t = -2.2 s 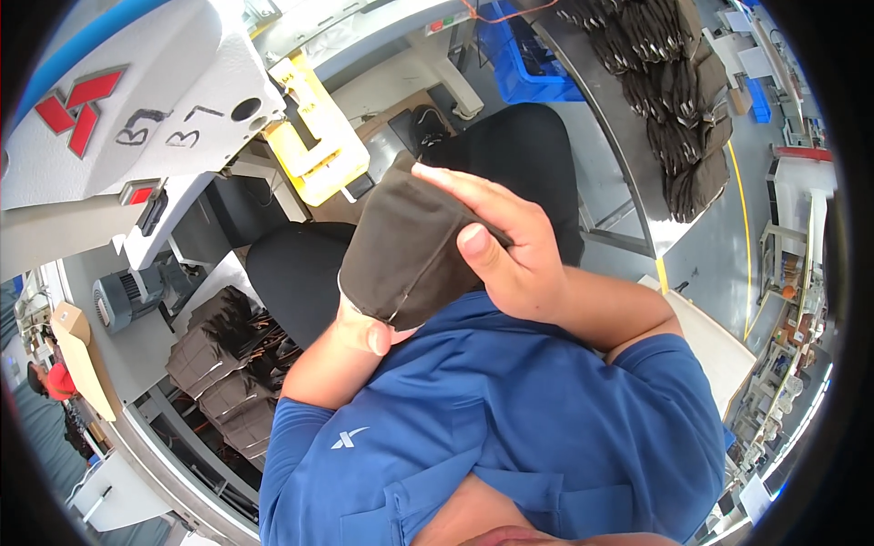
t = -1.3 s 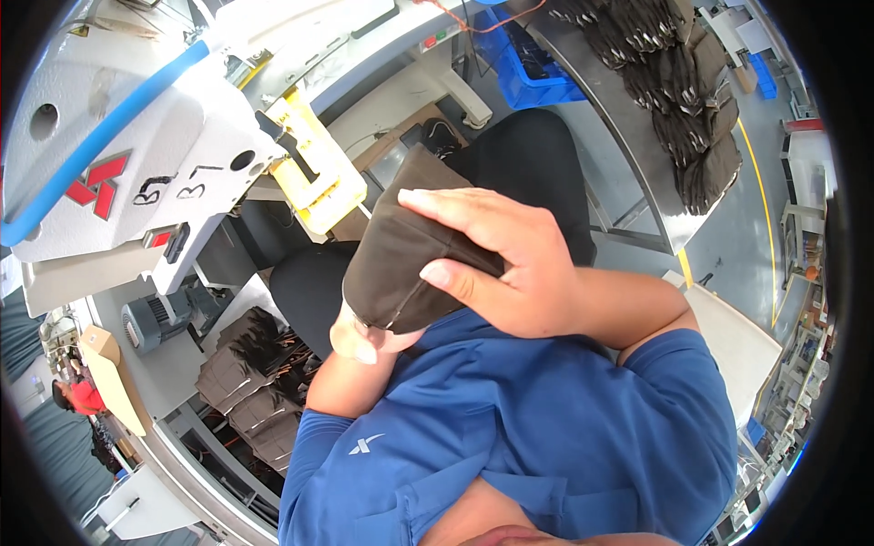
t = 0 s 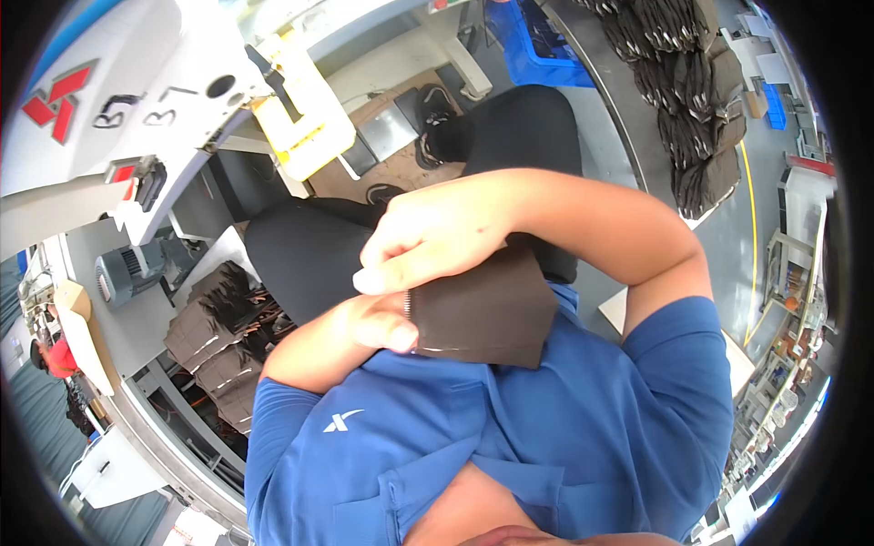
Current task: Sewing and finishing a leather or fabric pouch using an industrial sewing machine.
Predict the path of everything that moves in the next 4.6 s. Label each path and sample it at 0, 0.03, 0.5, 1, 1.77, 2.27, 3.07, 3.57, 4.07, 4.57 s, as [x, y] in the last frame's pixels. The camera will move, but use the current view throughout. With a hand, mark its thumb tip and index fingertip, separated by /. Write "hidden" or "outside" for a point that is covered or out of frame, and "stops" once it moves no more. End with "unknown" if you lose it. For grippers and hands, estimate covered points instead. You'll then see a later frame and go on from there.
dark brown zippered fabric pouch: [481, 306] [478, 308] [470, 316] [465, 294] [361, 191] [357, 170] [363, 167] [354, 170] stops
left hand: [413, 363]/[452, 267] [418, 364]/[458, 269] [427, 359]/[471, 280] [407, 359]/[427, 313] [301, 165]/[303, 178] [267, 155]/[264, 136] [249, 112]/[264, 101] [260, 145]/[279, 144] [266, 162]/[276, 176] [269, 152]/[281, 162]
right hand: [369, 289]/[398, 286] [367, 301]/[407, 291] [354, 316]/[407, 261] [447, 282]/[440, 230] [360, 122]/[384, 122] [336, 83]/[316, 78] [337, 115]/[340, 116] [329, 113]/[335, 113] [330, 112]/[328, 114] [331, 116]/[328, 119]

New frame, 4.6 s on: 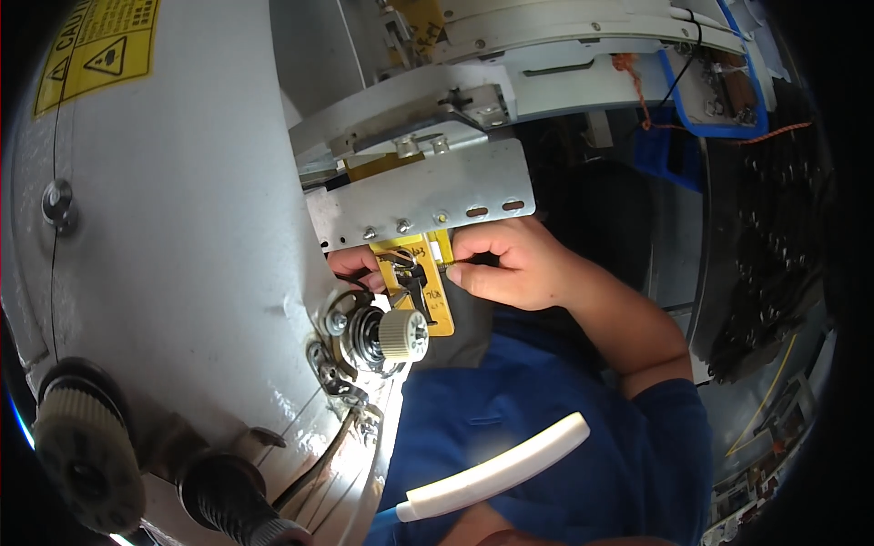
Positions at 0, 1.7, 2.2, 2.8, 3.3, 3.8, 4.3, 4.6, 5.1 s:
dark brown zippered fabric pouch: [459, 328] [459, 291] [470, 295] [461, 307] [460, 298] [450, 296] [458, 296] [474, 262] [492, 272]
left hand: [391, 273]/[400, 277] [446, 297]/[424, 294] [459, 313]/[429, 325] [445, 326]/[430, 297] [450, 323]/[441, 283] [425, 307]/[413, 300] [432, 297]/[426, 313] [388, 232]/[405, 214] [409, 264]/[449, 258]
right hand: [458, 276]/[454, 267] [482, 288]/[515, 294] [500, 299]/[529, 324] [488, 299]/[521, 323] [482, 300]/[507, 320] [480, 300]/[510, 318] [490, 288]/[517, 310] [539, 200]/[513, 196] [549, 243]/[512, 216]

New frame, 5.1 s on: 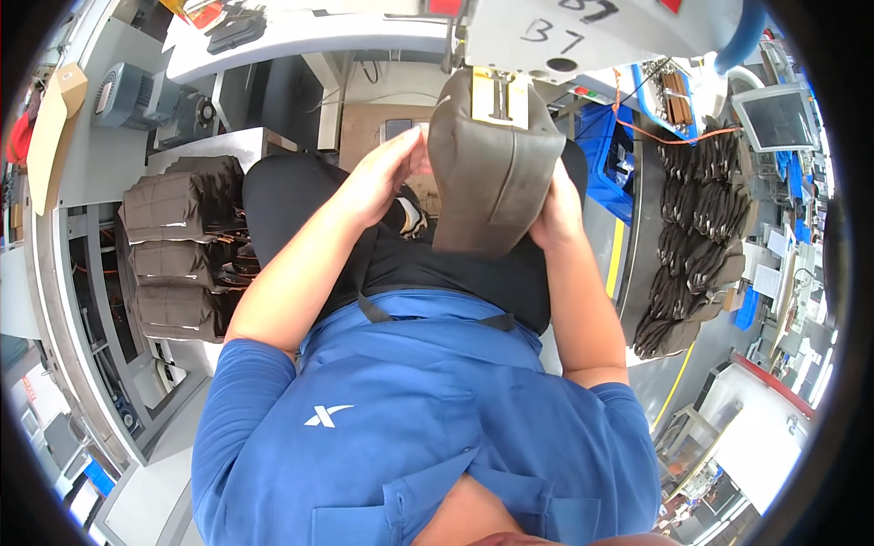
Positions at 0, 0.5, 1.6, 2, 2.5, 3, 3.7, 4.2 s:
dark brown zippered fabric pouch: [492, 167] [550, 119] [638, 122] [654, 151] [653, 153] [620, 162] [586, 151] [555, 145]
left hand: [414, 129]/[449, 144] [383, 136]/[449, 66] [457, 131]/[482, 113] [436, 114]/[466, 96] [411, 100]/[440, 79] [439, 138]/[447, 127] [420, 106]/[449, 81] [418, 132]/[421, 126]
right hand: [555, 144]/[512, 129] [676, 200]/[643, 131] [545, 131]/[562, 119] [551, 138]/[555, 113] [544, 147]/[546, 119] [544, 152]/[553, 125] [553, 157]/[549, 134] [533, 179]/[547, 162]

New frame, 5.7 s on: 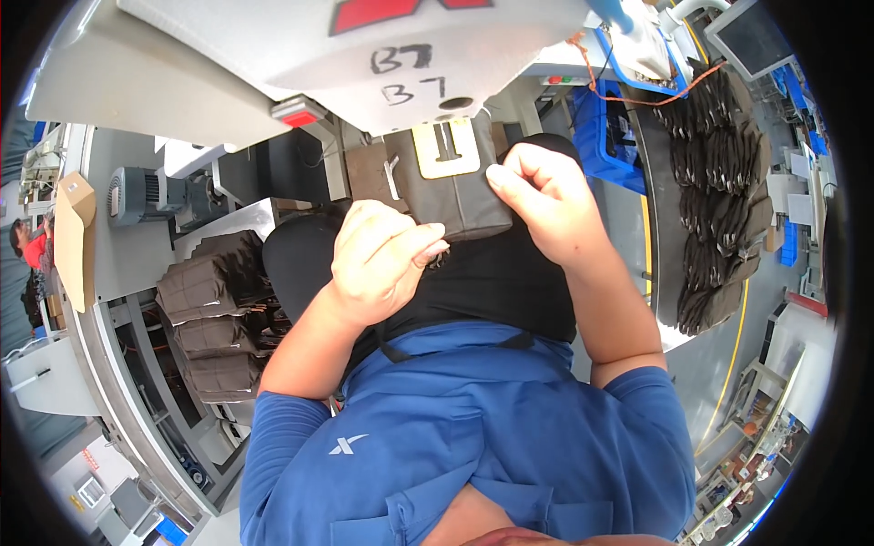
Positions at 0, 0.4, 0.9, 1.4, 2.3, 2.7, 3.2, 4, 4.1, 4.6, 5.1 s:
dark brown zippered fabric pouch: [448, 188] [448, 186] [453, 207] [501, 344] [488, 326] [507, 328] [508, 328] [522, 342] [523, 350] [507, 350] [502, 363]
left hand: [446, 242]/[436, 229] [361, 146]/[365, 129] [391, 139]/[402, 135] [381, 402]/[483, 368] [395, 448]/[498, 398] [428, 420]/[523, 365] [395, 414]/[508, 394] [466, 432]/[542, 384] [463, 435]/[535, 394] [453, 394]/[515, 365] [420, 374]/[505, 377]
right hand: [492, 176]/[511, 200] [499, 143]/[504, 157] [480, 109]/[469, 123] [456, 238]/[466, 251] [509, 317]/[512, 247] [512, 319]/[528, 301] [509, 287]/[535, 274] [517, 319]/[537, 310] [522, 348]/[550, 328] [497, 342]/[531, 328] [494, 345]/[539, 315]

